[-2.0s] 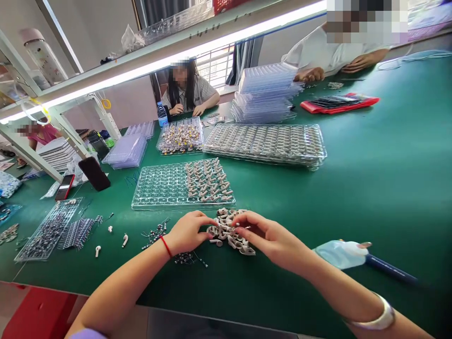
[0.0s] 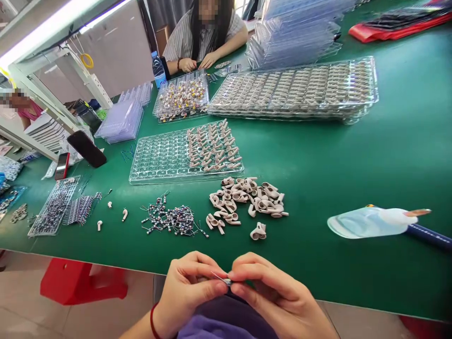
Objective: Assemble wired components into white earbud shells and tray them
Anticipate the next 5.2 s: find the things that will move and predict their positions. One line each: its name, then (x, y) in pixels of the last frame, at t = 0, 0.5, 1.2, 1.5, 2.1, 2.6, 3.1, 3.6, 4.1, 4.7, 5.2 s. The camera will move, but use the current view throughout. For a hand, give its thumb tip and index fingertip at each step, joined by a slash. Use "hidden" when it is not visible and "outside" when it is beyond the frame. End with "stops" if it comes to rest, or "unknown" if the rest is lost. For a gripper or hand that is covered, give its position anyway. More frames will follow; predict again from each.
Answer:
white earbud shell: (225, 280) (219, 277) (205, 272) (207, 275) (212, 282) (211, 282) (212, 283) (219, 286) (219, 287) stops
small wired component: (228, 281) (227, 287) (234, 285) (235, 287) (237, 284) (238, 286) (237, 291) (234, 290) (233, 290) (231, 285) (234, 290)
left hand: (228, 289)/(224, 278) (223, 290)/(222, 285) (207, 277)/(206, 266) (214, 284)/(209, 269) (215, 291)/(207, 280) (214, 295)/(207, 283) (214, 293)/(207, 283) (224, 301)/(218, 286) (224, 301)/(217, 287) (232, 310)/(221, 287) (229, 307)/(222, 290)
right hand: (233, 286)/(230, 285) (231, 286)/(235, 299) (243, 294)/(241, 296) (244, 296)/(244, 298) (243, 289)/(246, 292) (252, 296)/(248, 300) (251, 296)/(243, 302) (240, 292)/(241, 301) (242, 294)/(238, 300) (231, 289)/(235, 297) (233, 293)/(233, 294)

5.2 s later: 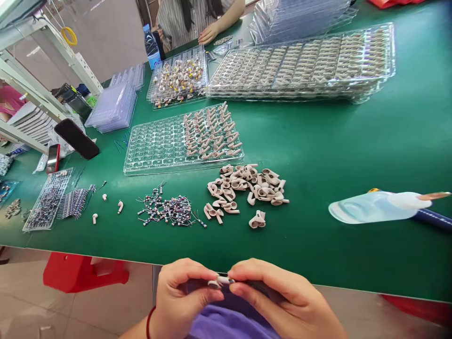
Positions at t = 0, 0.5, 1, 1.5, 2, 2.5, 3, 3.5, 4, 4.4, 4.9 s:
white earbud shell: (219, 282) (222, 287) (227, 288) (224, 285) (224, 287) (211, 259) (202, 241) stops
small wired component: hidden hidden hidden hidden hidden hidden (220, 229) (242, 237) (246, 242) (247, 247) (242, 260)
left hand: (226, 297)/(219, 281) (219, 294)/(226, 290) (230, 290)/(233, 298) (227, 290)/(232, 293) (227, 293)/(234, 294) (213, 263)/(216, 260) (203, 218)/(207, 216) (206, 204)/(210, 206) (204, 193)/(208, 193) (236, 235)/(237, 226) (246, 270)/(244, 253)
right hand: (231, 285)/(230, 284) (235, 290)/(228, 292) (234, 289)/(229, 293) (231, 288)/(228, 291) (233, 288)/(229, 290) (222, 242)/(215, 241) (229, 232)/(225, 237) (259, 244)/(250, 243) (261, 248)/(253, 247) (258, 253)/(253, 252) (247, 260)/(238, 263)

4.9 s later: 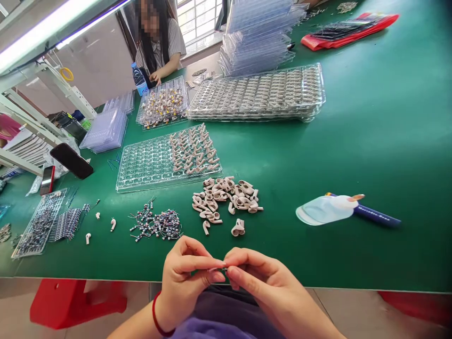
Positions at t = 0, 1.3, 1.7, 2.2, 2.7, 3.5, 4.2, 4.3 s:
white earbud shell: hidden (205, 266) (212, 274) (205, 274) (206, 274) (210, 279) (218, 285) (218, 286)
small wired component: (223, 269) (229, 270) (221, 289) (225, 273) (225, 272) (219, 279) (228, 285) (228, 285)
left hand: (226, 277)/(224, 262) (203, 266)/(200, 256) (212, 278)/(209, 271) (210, 276)/(207, 273) (211, 278)/(207, 277) (213, 288)/(208, 282) (219, 295)/(215, 286) (219, 294)/(215, 287)
right hand: (227, 269)/(222, 273) (247, 277)/(238, 280) (235, 292)/(225, 291) (244, 282)/(233, 284) (245, 281)/(233, 283) (236, 282)/(227, 286) (231, 284)/(228, 289) (231, 284)/(228, 290)

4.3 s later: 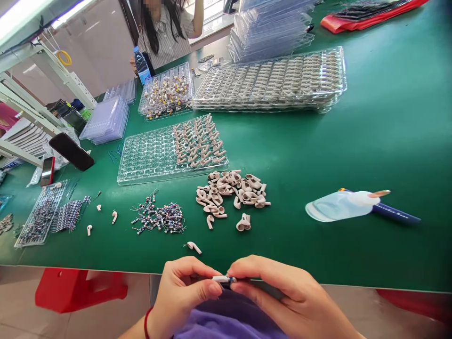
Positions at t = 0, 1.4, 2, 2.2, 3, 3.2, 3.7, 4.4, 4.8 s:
white earbud shell: (221, 280) (222, 281) (223, 280) (222, 279) (214, 242) stops
small wired component: hidden hidden hidden hidden hidden hidden hidden (226, 227) (258, 244)
small wired component: hidden hidden hidden hidden hidden hidden hidden (224, 232) (253, 246)
left hand: (223, 289)/(219, 281) (224, 282)/(220, 285) (224, 282)/(219, 283) (223, 282)/(221, 283) (173, 228)/(175, 223) (173, 216)/(175, 208) (170, 212)/(169, 209) (174, 213)/(178, 206) (220, 224)/(224, 224)
right hand: (235, 280)/(232, 285) (230, 281)/(220, 283) (232, 278)/(219, 281) (236, 278)/(223, 283) (189, 212)/(184, 216) (192, 198)/(185, 198) (176, 199)/(175, 199) (230, 231)/(230, 231) (274, 239)/(263, 242)

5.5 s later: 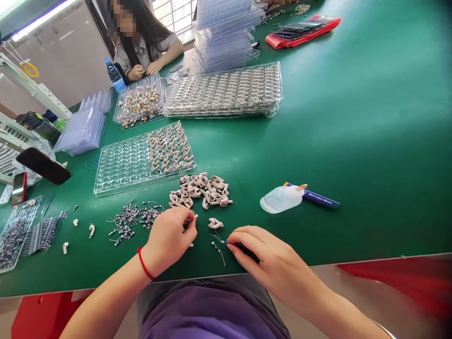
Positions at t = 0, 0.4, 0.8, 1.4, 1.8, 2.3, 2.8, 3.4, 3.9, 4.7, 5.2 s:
white earbud shell: (195, 218) (208, 240) (205, 252) (201, 264) (201, 264) (191, 263) (194, 270) (194, 275) (194, 285) (185, 281) (187, 279)
small wired component: (224, 242) (217, 255) (214, 266) (208, 277) (208, 281) (210, 283) (205, 285) (201, 290) (204, 287) (207, 278) (208, 283)
left hand: (190, 222)/(197, 225) (215, 259)/(220, 249) (215, 272)/(215, 260) (208, 280)/(209, 273) (207, 286)/(206, 271) (196, 281)/(197, 277) (203, 286)/(195, 281) (202, 289)/(194, 281) (196, 292)/(195, 286) (189, 287)/(185, 282) (190, 288)/(184, 282)
right hand: (235, 243)/(230, 250) (221, 257)/(218, 258) (214, 263)/(217, 271) (208, 276)/(215, 283) (210, 280)/(215, 284) (210, 282)/(222, 289) (221, 284)/(213, 287) (216, 284)/(207, 286) (218, 284)/(212, 287) (225, 283)/(212, 288) (228, 293)/(210, 296)

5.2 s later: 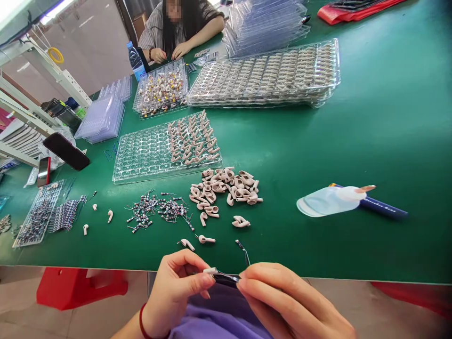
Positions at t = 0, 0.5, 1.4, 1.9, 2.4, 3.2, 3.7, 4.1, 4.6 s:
white earbud shell: (210, 271) (212, 274) (223, 281) (220, 280) (226, 283) (229, 286) (229, 290) (227, 288) (170, 240)
left hand: (215, 280)/(206, 274) (216, 285)/(208, 276) (227, 294)/(221, 283) (222, 285)/(220, 284) (223, 276)/(223, 285) (232, 290)/(225, 288) (233, 295)/(223, 294) (230, 293)/(224, 295) (167, 238)/(168, 237)
right hand: (258, 291)/(240, 292) (258, 289)/(243, 292) (241, 280)/(241, 285) (253, 282)/(245, 289) (242, 277)/(237, 285) (240, 284)/(235, 294) (247, 290)/(235, 296) (242, 288)/(231, 291) (262, 243)/(234, 244)

